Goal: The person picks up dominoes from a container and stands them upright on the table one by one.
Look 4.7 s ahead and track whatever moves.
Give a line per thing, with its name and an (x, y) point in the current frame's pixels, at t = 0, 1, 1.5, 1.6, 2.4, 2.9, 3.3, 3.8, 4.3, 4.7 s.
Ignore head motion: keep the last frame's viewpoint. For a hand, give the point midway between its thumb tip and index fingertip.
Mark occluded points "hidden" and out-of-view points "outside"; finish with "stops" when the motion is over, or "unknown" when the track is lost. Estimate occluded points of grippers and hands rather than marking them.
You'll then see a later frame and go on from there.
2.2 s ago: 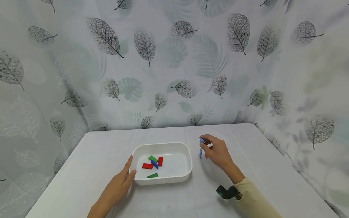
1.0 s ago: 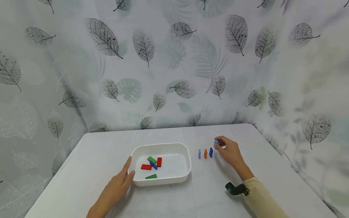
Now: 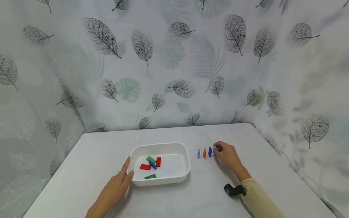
right hand: (216, 149) (215, 143) (192, 145) (186, 147) (156, 157) (151, 159) (150, 163) stops

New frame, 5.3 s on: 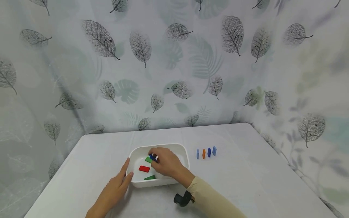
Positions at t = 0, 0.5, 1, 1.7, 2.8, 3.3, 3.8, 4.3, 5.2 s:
dark blue domino: (153, 157) (160, 154) (174, 152) (198, 144) (218, 139) (220, 142) (219, 146) stops
right hand: (152, 159) (159, 156) (173, 154) (197, 145) (218, 139) (220, 143) (220, 146) (220, 148) (222, 144)

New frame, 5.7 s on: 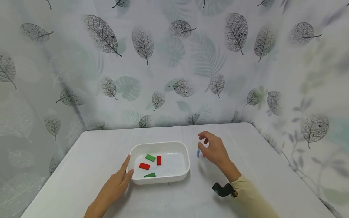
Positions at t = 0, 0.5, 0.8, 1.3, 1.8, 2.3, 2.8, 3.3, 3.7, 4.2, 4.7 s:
red domino: (159, 160) (159, 160) (159, 160) (159, 160) (158, 160) (157, 159) (155, 158) (157, 157) (159, 154) (166, 150) (173, 148)
right hand: (200, 139) (173, 149) (164, 151) (159, 155) (157, 157) (158, 161) (156, 160) (157, 158) (159, 155) (165, 152) (171, 150)

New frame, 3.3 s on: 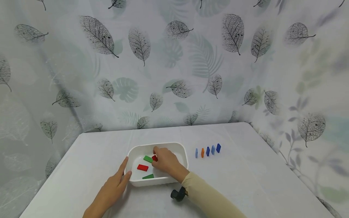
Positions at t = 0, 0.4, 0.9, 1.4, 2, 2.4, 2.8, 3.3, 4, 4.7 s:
red domino: (155, 158) (158, 155) (164, 152) (171, 149) (178, 149) (184, 148) (191, 150) (197, 156) (198, 160) (198, 160)
right hand: (155, 159) (158, 156) (163, 153) (170, 151) (177, 150) (182, 150) (190, 152) (196, 158) (198, 162) (198, 162)

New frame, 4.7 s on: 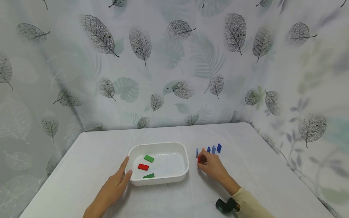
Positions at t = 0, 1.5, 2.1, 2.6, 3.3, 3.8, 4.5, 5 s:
green domino: (149, 176) (149, 176) (149, 176) (148, 176) (155, 165) (159, 164) (161, 162) (163, 158)
right hand: (199, 163) (158, 165) (147, 174) (147, 178) (156, 168) (162, 167) (163, 165) (162, 162)

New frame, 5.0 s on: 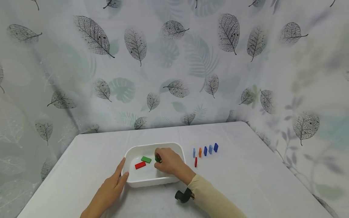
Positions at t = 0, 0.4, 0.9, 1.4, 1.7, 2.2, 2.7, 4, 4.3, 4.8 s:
green domino: (158, 159) (160, 156) (168, 153) (176, 150) (183, 149) (192, 150) (198, 151) (205, 159) stops
right hand: (157, 162) (160, 160) (167, 156) (176, 153) (183, 152) (192, 153) (198, 154) (205, 162) (205, 163) (197, 154)

